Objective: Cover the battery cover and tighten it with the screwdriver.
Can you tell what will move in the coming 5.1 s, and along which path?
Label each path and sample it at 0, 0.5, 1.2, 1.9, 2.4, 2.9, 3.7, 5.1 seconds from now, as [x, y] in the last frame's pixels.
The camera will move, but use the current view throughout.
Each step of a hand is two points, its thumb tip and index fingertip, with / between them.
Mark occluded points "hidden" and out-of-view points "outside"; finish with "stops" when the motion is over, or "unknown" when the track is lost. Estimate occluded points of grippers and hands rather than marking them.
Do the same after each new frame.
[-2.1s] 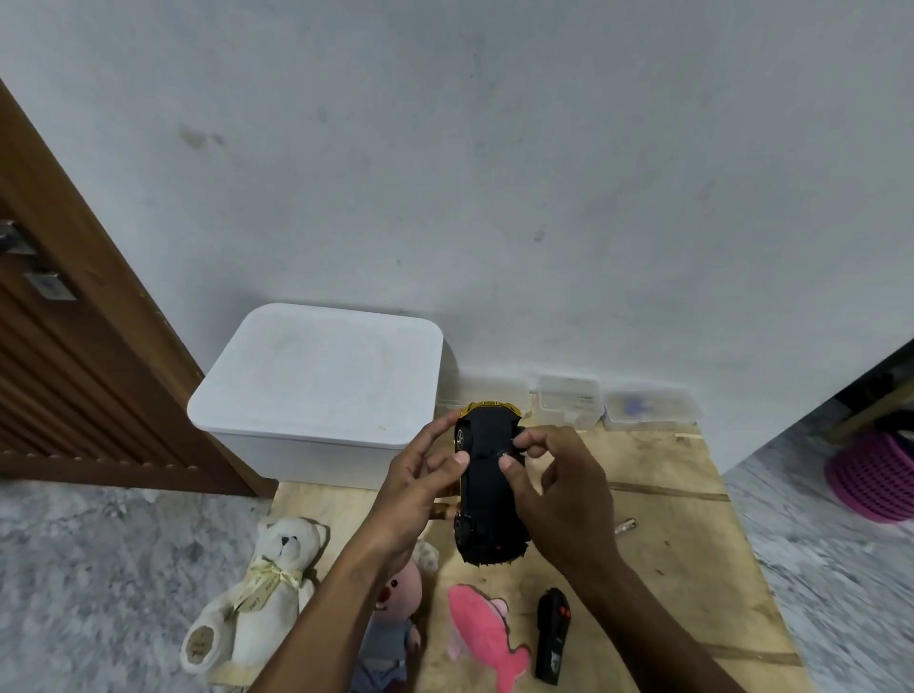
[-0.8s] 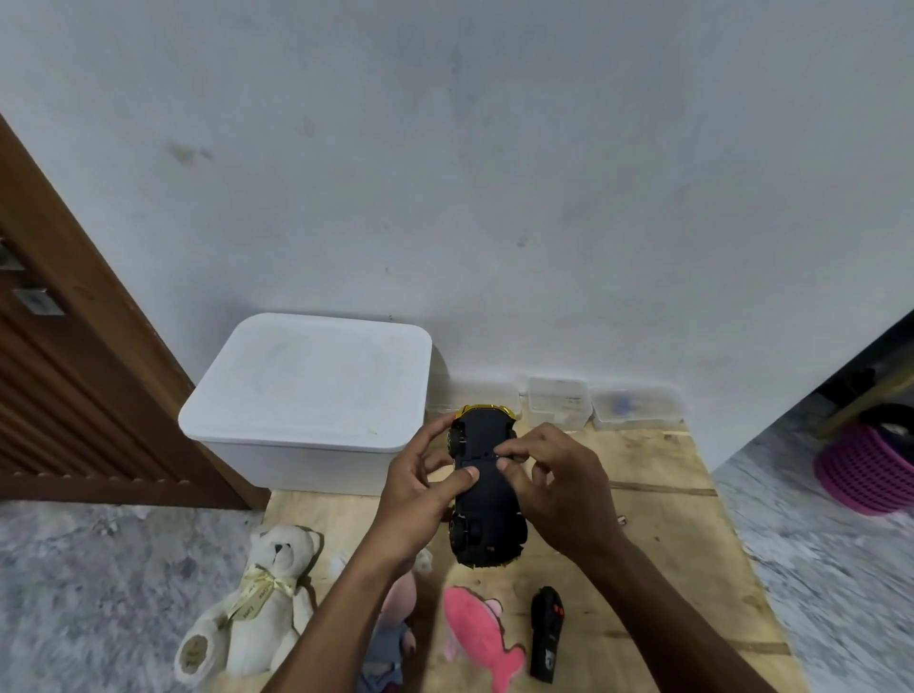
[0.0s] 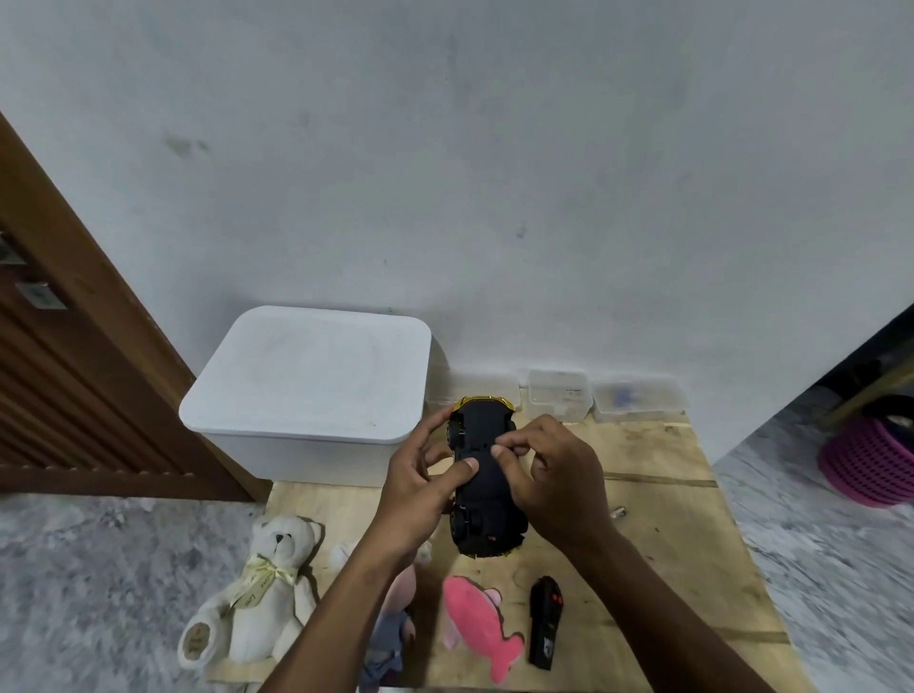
gold toy car: [486, 477] [474, 472] [478, 475] [475, 495] [458, 505] [463, 509] [450, 517] [449, 520]
small screwdriver: [617, 513] [617, 513] [593, 498] hidden hidden hidden hidden hidden
left hand: [474, 462]/[460, 404] [454, 455]/[442, 396] [452, 461]/[477, 439] [451, 474]/[488, 449] [439, 483]/[475, 460] [442, 483]/[476, 465] [429, 492]/[463, 476] [425, 499]/[457, 481]
right hand: [497, 449]/[501, 442] [597, 461]/[604, 462] [604, 501]/[607, 495] [547, 424]/[588, 350] [524, 437]/[554, 366] [501, 445]/[527, 394] [478, 456]/[506, 418] [481, 463]/[495, 432]

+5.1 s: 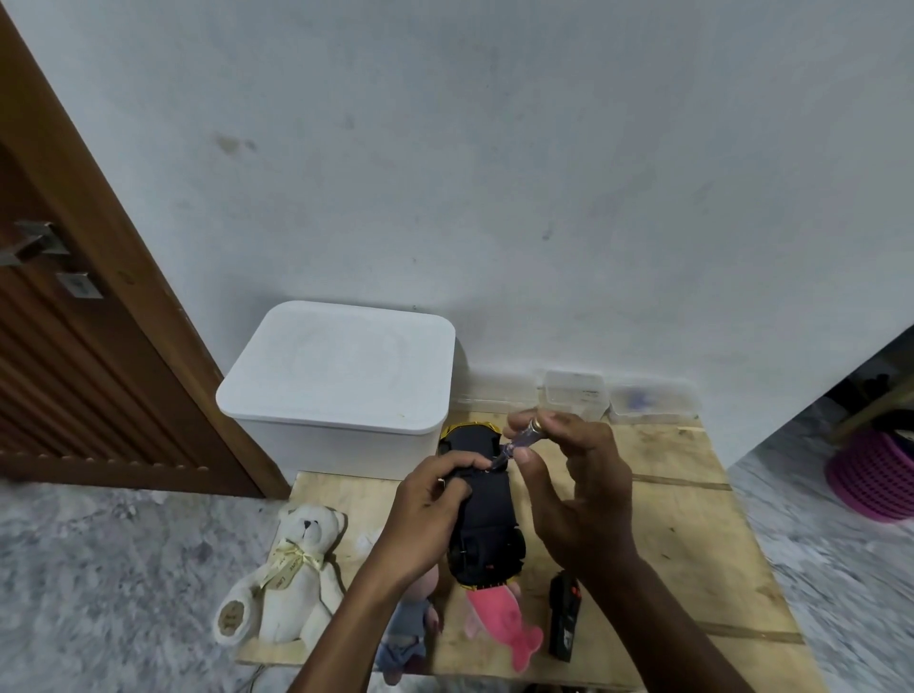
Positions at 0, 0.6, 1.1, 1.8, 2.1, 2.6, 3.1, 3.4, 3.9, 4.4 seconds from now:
small screwdriver: [521, 439] [523, 439] [533, 434] [542, 434] [530, 444] [541, 442] [551, 440] [539, 436] [550, 431] [541, 433]
left hand: [459, 485]/[492, 467] [464, 479]/[498, 464] [465, 484]/[500, 466] [471, 482]/[506, 466] [468, 481]/[498, 466] [484, 491]/[487, 472] [473, 486]/[479, 476] [477, 487]/[481, 474] [477, 478]/[483, 467] [480, 485]/[487, 472]
right hand: [522, 446]/[539, 415] [518, 445]/[539, 409] [526, 447]/[552, 411] [535, 439]/[565, 400] [537, 449]/[552, 411] [540, 447]/[562, 410] [543, 447]/[577, 404] [551, 440]/[560, 403] [564, 438]/[577, 401] [546, 436]/[558, 397]

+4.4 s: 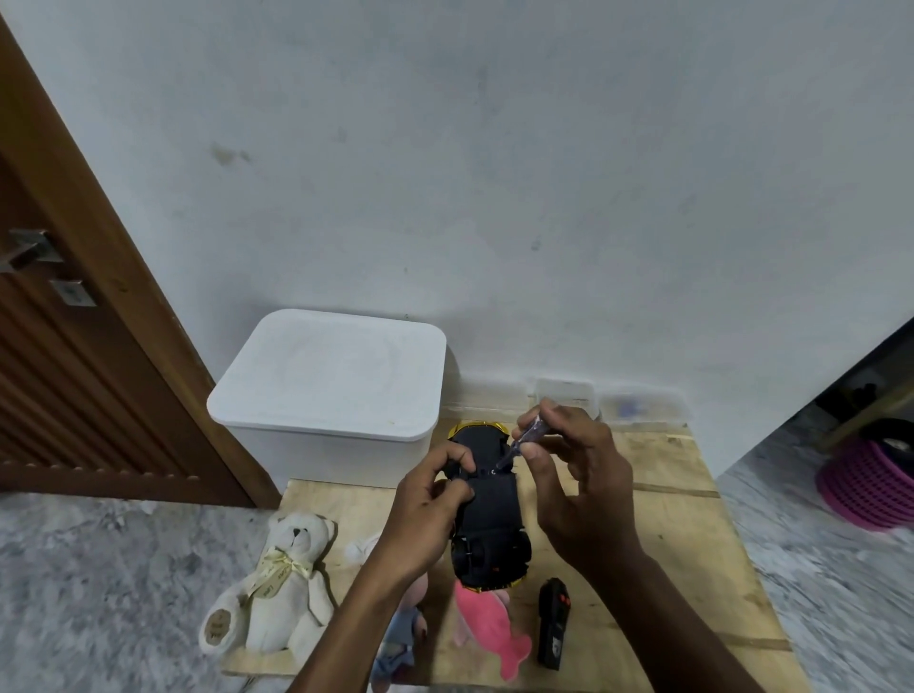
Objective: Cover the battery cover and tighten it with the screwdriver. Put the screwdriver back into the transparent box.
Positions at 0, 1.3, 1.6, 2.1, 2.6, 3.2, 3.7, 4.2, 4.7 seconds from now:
gold toy car: [487, 504] [501, 495] [502, 496] [484, 507] [482, 503] [501, 486] [492, 496] [483, 505] [483, 505]
small screwdriver: [526, 439] [545, 435] [559, 424] [558, 436] [601, 432] [644, 450] [623, 442] [548, 407] [503, 398]
left hand: [468, 491]/[475, 477] [484, 485]/[491, 439] [498, 487]/[457, 409] [507, 505]/[494, 445] [520, 493]/[489, 433] [534, 476]/[496, 435] [517, 483]/[480, 454] [499, 423]/[493, 412] [463, 416]/[470, 389]
right hand: [531, 442]/[542, 403] [541, 438]/[570, 400] [548, 435]/[579, 391] [554, 445]/[583, 398] [596, 434]/[636, 389] [639, 453]/[677, 408] [615, 447]/[642, 404] [537, 413]/[533, 395] [508, 408]/[508, 392]

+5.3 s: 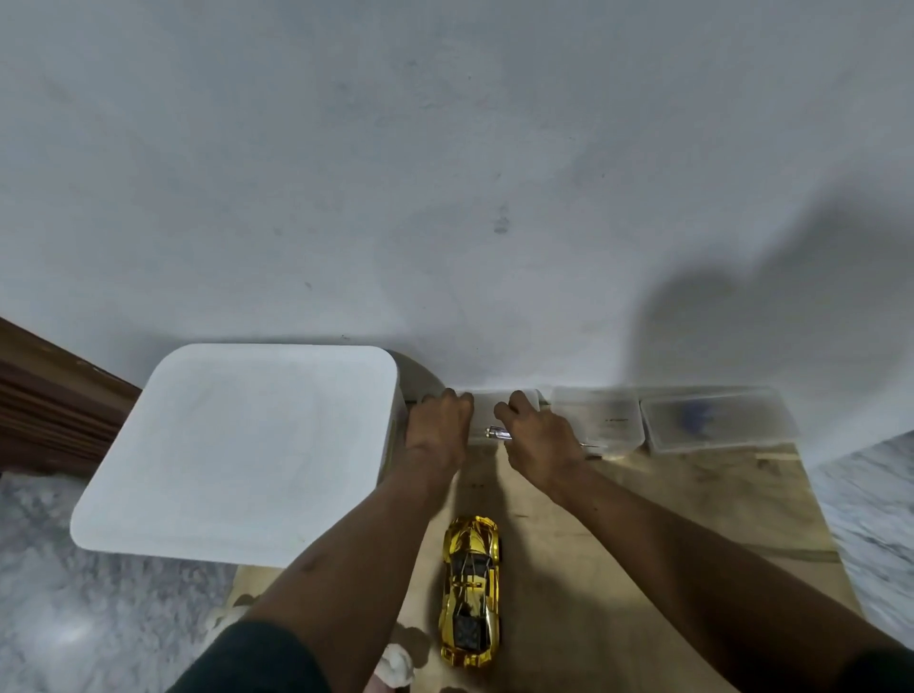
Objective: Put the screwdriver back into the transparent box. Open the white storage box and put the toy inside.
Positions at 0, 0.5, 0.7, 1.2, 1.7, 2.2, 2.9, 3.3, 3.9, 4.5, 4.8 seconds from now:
small screwdriver: [500, 434] [515, 459] [490, 436] [515, 418] hidden hidden hidden hidden hidden hidden hidden
white storage box lid: [250, 451] [250, 451] [250, 451] [250, 451] [250, 451] [250, 451] [250, 451] [273, 447] [266, 435] [311, 478] [536, 602]
left hand: [444, 435]/[457, 401] [445, 390]/[464, 370] [446, 393]/[467, 375] [453, 396]/[468, 377] [448, 437]/[461, 414] [447, 451]/[457, 408] [342, 476]/[349, 461] [110, 453]/[101, 449] [105, 435]/[116, 444] [105, 455]/[120, 500] [358, 597]/[354, 625]
right hand: [519, 440]/[502, 412] [508, 456]/[506, 445] [502, 431]/[500, 426] [525, 420]/[531, 403] [520, 458]/[503, 422] [517, 450]/[503, 426] [493, 548]/[490, 527] [359, 451]/[392, 428] [357, 432]/[371, 433] [454, 423]/[466, 455] [701, 558]/[707, 578]

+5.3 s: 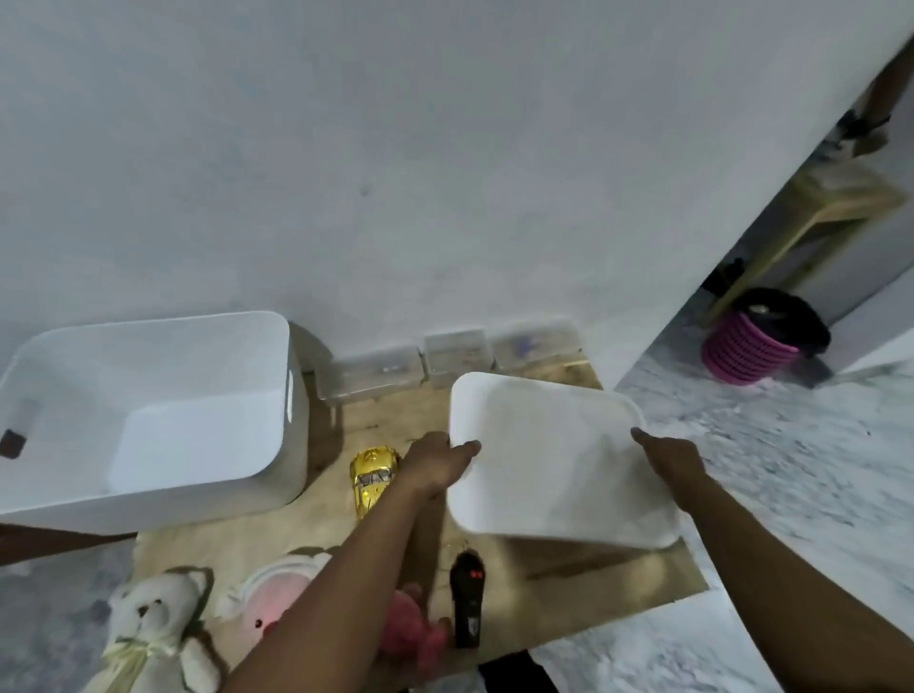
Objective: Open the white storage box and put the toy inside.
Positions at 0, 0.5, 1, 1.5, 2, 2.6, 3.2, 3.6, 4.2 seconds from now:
white storage box lid: [557, 459] [544, 454] [534, 434] stops
white teddy bear: [147, 643] [147, 643] [147, 643] [175, 664] [166, 673] outside [154, 423] [154, 448] [92, 470]
pink plush doll in blue outfit: [271, 607] [271, 607] [271, 607] [291, 638] [283, 629] [112, 446] [227, 418] [242, 437] [230, 437]
left hand: [476, 439]/[463, 451] [474, 441]/[461, 448] [361, 488]/[364, 477] [173, 633]/[102, 590] [159, 644]/[100, 607] outside [152, 395]/[112, 363] [170, 410]/[153, 390] [292, 504]/[307, 491]
right hand: [630, 428]/[647, 447] [611, 434]/[629, 442] [484, 472]/[476, 462] [235, 670]/[261, 577] [231, 670]/[237, 571] [53, 463]/[75, 364] [185, 418]/[211, 374] [202, 414]/[223, 378] [355, 462]/[344, 454]

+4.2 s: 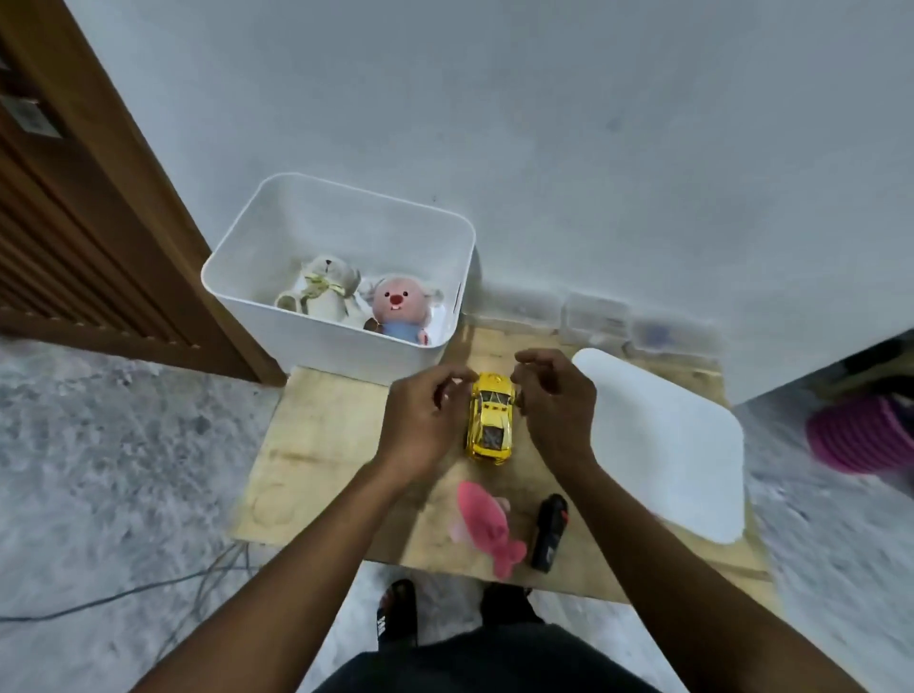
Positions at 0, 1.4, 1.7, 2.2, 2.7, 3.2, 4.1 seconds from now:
pink plush fish: [487, 526] [406, 324] [336, 208] [335, 285] [354, 291] stops
black remote control: [548, 532] [513, 338] [416, 247] [383, 305] stops
left hand: [459, 384]/[477, 378] [394, 322]/[398, 272] [335, 213]/[347, 165] [343, 259]/[337, 233] [389, 235]/[386, 219] [531, 361]/[545, 351] [589, 405]/[574, 394]
right hand: [525, 369]/[517, 359] [491, 350]/[495, 311] [396, 238]/[409, 207] [369, 277]/[393, 264] [393, 227]/[398, 217] [616, 412]/[616, 404] [710, 458]/[745, 461]

